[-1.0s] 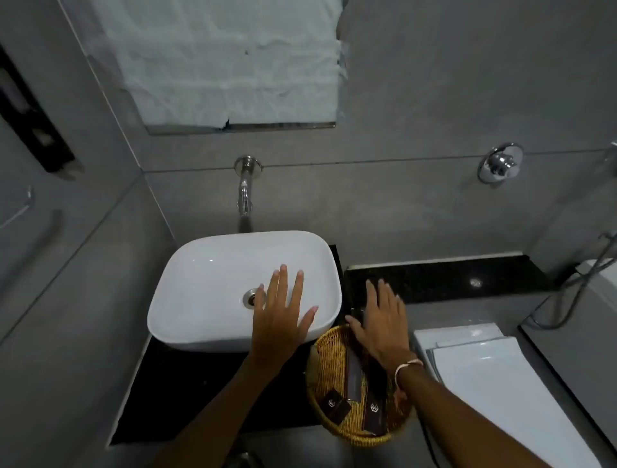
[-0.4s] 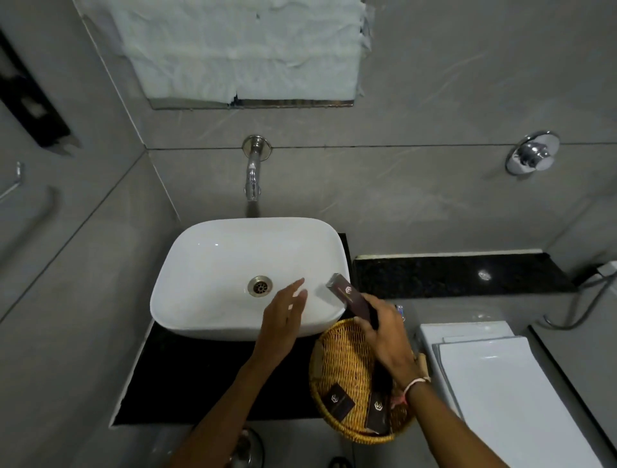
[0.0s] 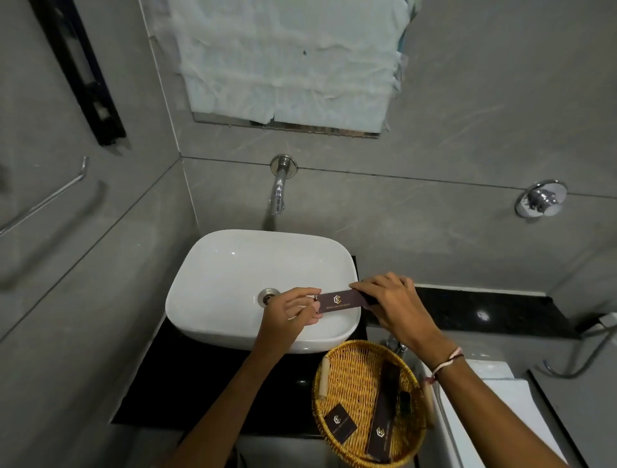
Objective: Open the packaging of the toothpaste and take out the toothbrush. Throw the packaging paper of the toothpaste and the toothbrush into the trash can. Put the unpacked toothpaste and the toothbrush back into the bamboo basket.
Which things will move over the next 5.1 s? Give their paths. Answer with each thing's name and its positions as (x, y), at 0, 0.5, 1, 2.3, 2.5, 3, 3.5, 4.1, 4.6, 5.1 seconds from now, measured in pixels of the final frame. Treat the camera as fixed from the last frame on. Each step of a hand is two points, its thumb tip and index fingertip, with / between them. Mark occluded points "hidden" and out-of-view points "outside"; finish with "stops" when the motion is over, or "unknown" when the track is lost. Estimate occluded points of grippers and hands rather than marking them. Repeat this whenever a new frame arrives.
long brown dental kit box: (351, 299) (332, 266) (277, 265) outside (195, 455) outside outside hidden hidden hidden
small white and blue toothpaste tube: hidden hidden (249, 331) outside outside outside (120, 459) (338, 370) (359, 363) (367, 364)
white toothbrush: hidden hidden hidden outside outside outside (221, 420) (382, 376) (372, 366) (377, 368)
left hand: (314, 305)/(316, 294) (291, 295)/(297, 287) (243, 299)/(268, 297) outside outside outside (129, 451)/(119, 453) (329, 381)/(326, 381) (356, 364)/(354, 367) (375, 366)/(371, 372)
right hand: (364, 305)/(353, 282) (346, 273)/(329, 258) (296, 270)/(281, 260) outside outside/(199, 467) outside (233, 447)/(236, 453) (379, 388)/(377, 394) (373, 372)/(374, 383) (385, 369)/(386, 374)

